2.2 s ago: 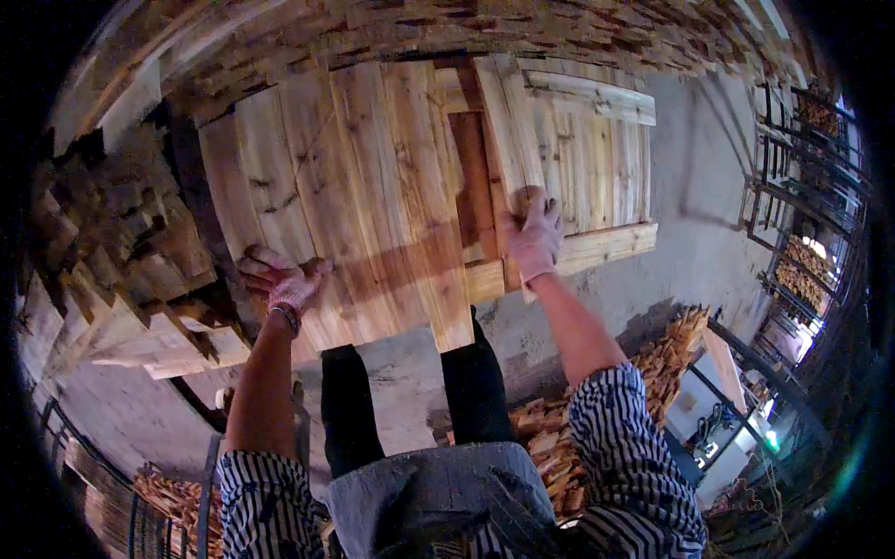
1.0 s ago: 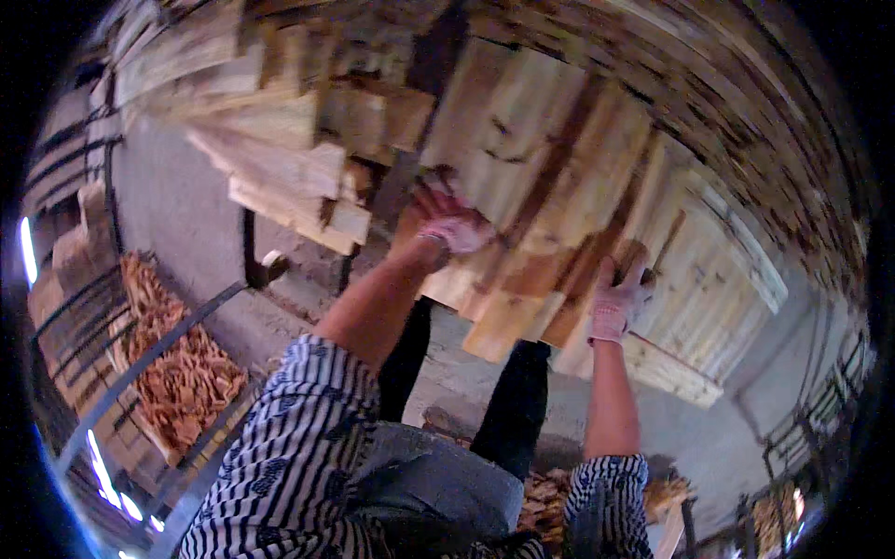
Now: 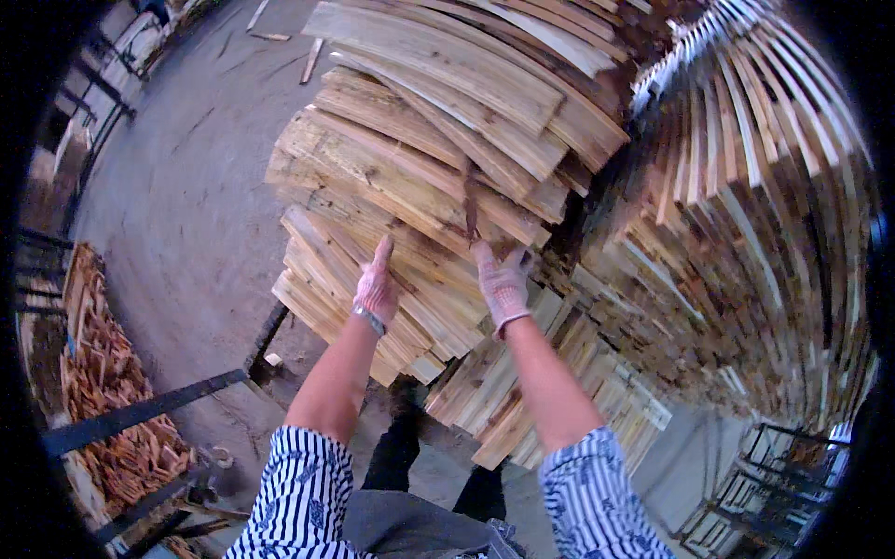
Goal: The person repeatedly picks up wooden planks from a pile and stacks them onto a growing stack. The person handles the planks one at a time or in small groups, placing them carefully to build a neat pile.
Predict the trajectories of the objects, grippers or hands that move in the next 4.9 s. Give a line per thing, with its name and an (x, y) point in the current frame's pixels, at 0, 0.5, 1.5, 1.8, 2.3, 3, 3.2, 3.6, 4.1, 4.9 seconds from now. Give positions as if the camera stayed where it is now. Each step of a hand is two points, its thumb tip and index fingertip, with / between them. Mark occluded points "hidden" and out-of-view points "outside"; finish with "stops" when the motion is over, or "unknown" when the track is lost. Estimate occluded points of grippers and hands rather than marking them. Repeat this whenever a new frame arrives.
bunch of wooden planks: (378, 196) (372, 227) (372, 227) (350, 251) (359, 248) (420, 389) (435, 419) (550, 420) (536, 380) (597, 400)
left hand: (399, 255)/(392, 243) (380, 262)/(375, 263) (393, 248)/(395, 252) (345, 276)/(357, 273) (385, 282)/(385, 282) (415, 447)/(416, 434) (410, 471)/(404, 454) (505, 443)/(499, 423) (499, 384)/(498, 364) (466, 358)/(457, 336)
right hand: (484, 247)/(519, 238) (486, 299)/(501, 293) (540, 217)/(528, 214) (454, 317)/(448, 305) (406, 246)/(447, 207) (455, 414)/(440, 413) (457, 442)/(440, 433) (553, 453)/(559, 437) (549, 417)/(560, 409) (574, 423)/(602, 414)

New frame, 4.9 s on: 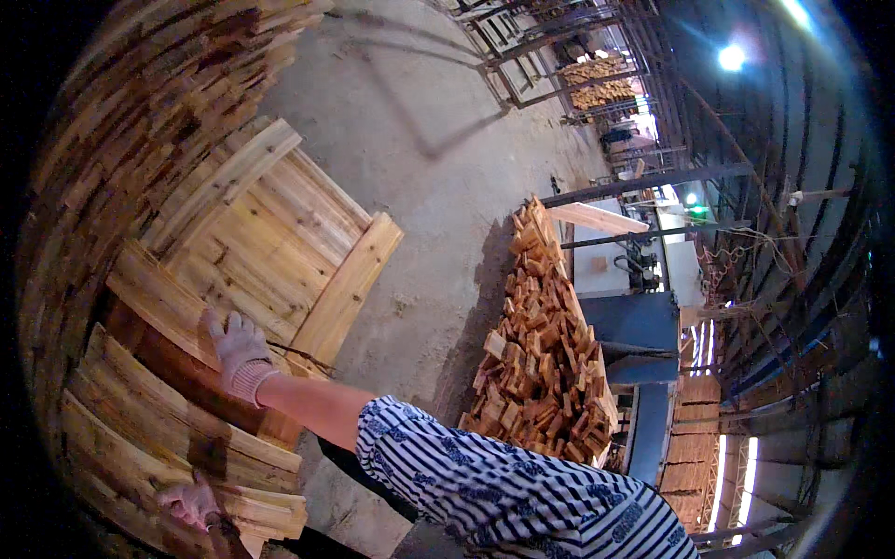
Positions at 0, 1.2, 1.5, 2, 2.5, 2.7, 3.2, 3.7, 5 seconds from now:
long orange-toned plank: (168, 468) (163, 473) (170, 498) (170, 465) (172, 468) (178, 465) (174, 454) (182, 491) (182, 491)
bunch of wooden planks: (189, 328) (232, 299) (220, 350) (272, 277) (287, 244) (280, 263) (248, 292) stops
left hand: (185, 476)/(166, 499) (209, 470)/(166, 501) (208, 487)/(172, 501) (221, 455)/(177, 468) (229, 456)/(174, 486) (229, 449)/(175, 478) (223, 442)/(180, 466) outside unknown
right hand: (228, 376)/(217, 308) (254, 333)/(254, 288) (247, 394)/(233, 333) (314, 347)/(304, 283) (319, 284)/(315, 243) (311, 272)/(309, 237) (289, 400)/(271, 363) unknown

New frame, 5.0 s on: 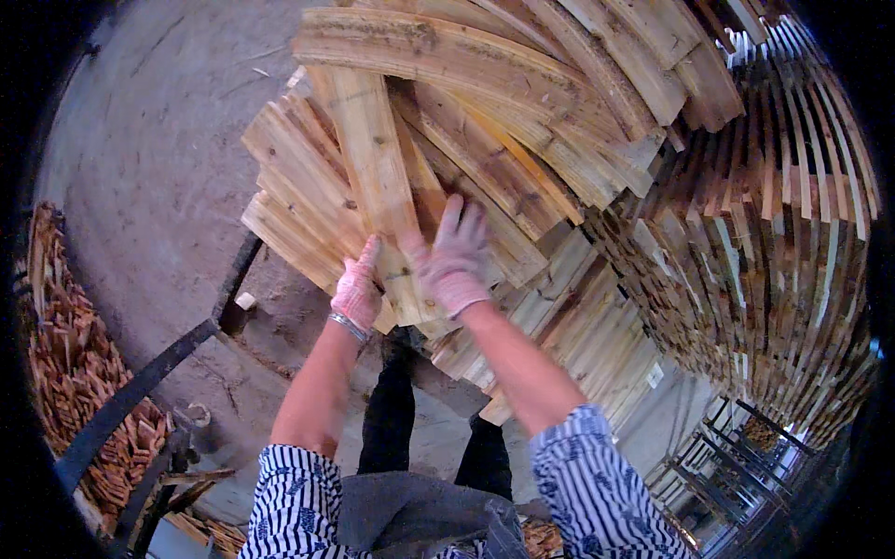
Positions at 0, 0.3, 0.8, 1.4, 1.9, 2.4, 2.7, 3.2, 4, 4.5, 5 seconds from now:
bunch of wooden planks: (375, 182) (360, 213) (366, 276) (434, 375) (474, 420) (590, 407) (593, 379) (596, 379) (553, 357) (590, 374) (573, 409)
yellowish wooden plank: hidden hidden hidden hidden hidden hidden (610, 372) (605, 373) (627, 401) stops
left hand: (368, 244)/(367, 244) (373, 268)/(362, 263) (385, 322)/(388, 317) (420, 429)/(391, 408) (457, 428)/(431, 409) (581, 410)/(580, 388) (576, 368)/(564, 356) (584, 369)/(570, 360) (564, 363)/(541, 338) (585, 379)/(565, 366) (572, 423)/(566, 419)
right hand: (415, 238)/(463, 199) (400, 260)/(445, 219) (407, 339)/(430, 298) (482, 430)/(463, 407) (490, 445)/(491, 386) (588, 429)/(598, 406) (595, 414)/(615, 400) (589, 408)/(607, 395) (620, 412)/(632, 408) (587, 398)/(603, 384) (585, 424)/(589, 404)

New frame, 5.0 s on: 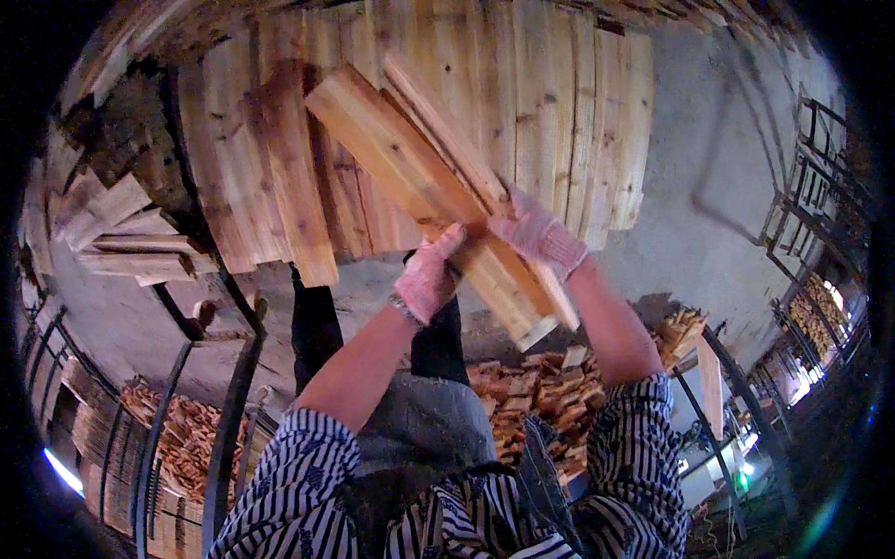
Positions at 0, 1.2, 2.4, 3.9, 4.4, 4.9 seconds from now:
long orange-toned plank: (296, 161) (316, 70) (341, 39) (288, 33) stops
light wooden plank: hidden (522, 116) (542, 46) (547, 41) stops
tan wooden plank: hidden (457, 201) (457, 201) (538, 271) (533, 250) (542, 282)
orange-brown wooden plank: hidden hidden hidden (279, 198) (263, 293) (312, 303)
left hand: (461, 225)/(467, 216) (320, 107)/(294, 49) (271, 66)/(270, 23) (308, 270)/(300, 235) (278, 304)/(278, 291) (305, 293)/(312, 282)
right hand: (495, 214)/(497, 170) (557, 183)/(569, 133) (544, 68)/(515, 30) (541, 257)/(536, 252) (560, 228)/(543, 224) (580, 263)/(574, 251)

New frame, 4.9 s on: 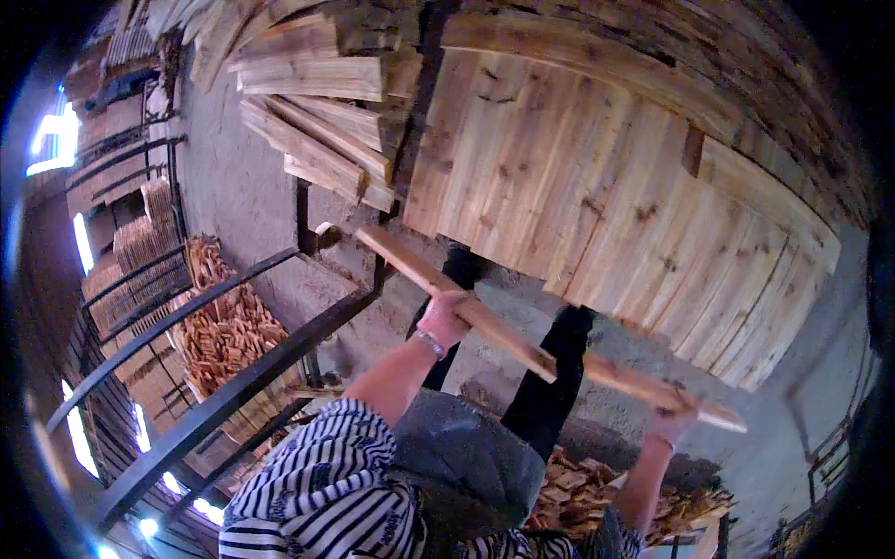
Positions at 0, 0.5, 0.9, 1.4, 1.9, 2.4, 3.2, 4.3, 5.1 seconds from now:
tan wooden plank: (660, 394) (719, 317) (707, 295) (712, 325) (680, 301) (718, 345) stops
orange-brown wooden plank: (454, 300) (463, 249) (505, 248) (517, 239) (492, 236) (516, 237) stops
bunch of wooden planks: (301, 147) (301, 147) (301, 147) (301, 147) (301, 147) (301, 147) (282, 154) (270, 173) (291, 222)
left hand: (467, 288)/(475, 283) (501, 290)/(474, 257) (521, 255)/(533, 221) (508, 258)/(522, 208) (496, 243)/(499, 219) (459, 238)/(442, 206) (315, 173)/(342, 166) (300, 206)/(323, 202) (323, 323)/(335, 297)
right hand: (696, 393)/(694, 381) (707, 340)/(739, 321) (689, 336)/(727, 312) (708, 368)/(737, 331) (688, 326)/(702, 293) (462, 237)/(479, 195) (349, 162)/(360, 127) (300, 190)/(338, 145) (346, 265)/(368, 258)

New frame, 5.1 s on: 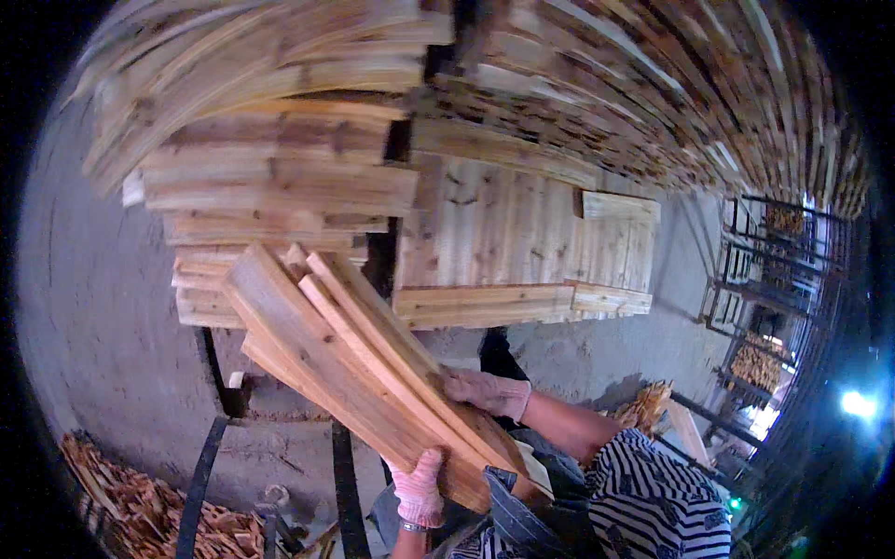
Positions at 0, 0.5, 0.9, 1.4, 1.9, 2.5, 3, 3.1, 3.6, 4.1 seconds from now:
bunch of wooden planks: (378, 370) (586, 296) (562, 256) (507, 230) (508, 223) (549, 235) (518, 219) (496, 215) (518, 229) (535, 227)
two-toned wooden plank: hidden hidden hidden hidden (421, 223) (434, 223) (418, 222) (400, 222) (391, 220) (371, 207)
knotty yellow plank: hidden hidden hidden hidden hidden (510, 236) (478, 211) stops
left hand: (434, 449)/(393, 429) (594, 335)/(546, 309) (552, 298)/(518, 269) (505, 259)/(469, 233) (433, 262)/(390, 230) (487, 243)/(468, 228) (428, 234)/(395, 222) (418, 241)/(385, 229) (401, 247)/(376, 235) (376, 237)/(354, 213)
right hand: (440, 383)/(422, 373) (606, 307)/(586, 310) (585, 278)/(611, 266) (547, 293)/(565, 263) (475, 271)/(512, 235) (527, 267)/(552, 240) (493, 264)/(524, 233) (478, 263)/(507, 232) (497, 266)/(517, 246) (504, 252)/(523, 232)

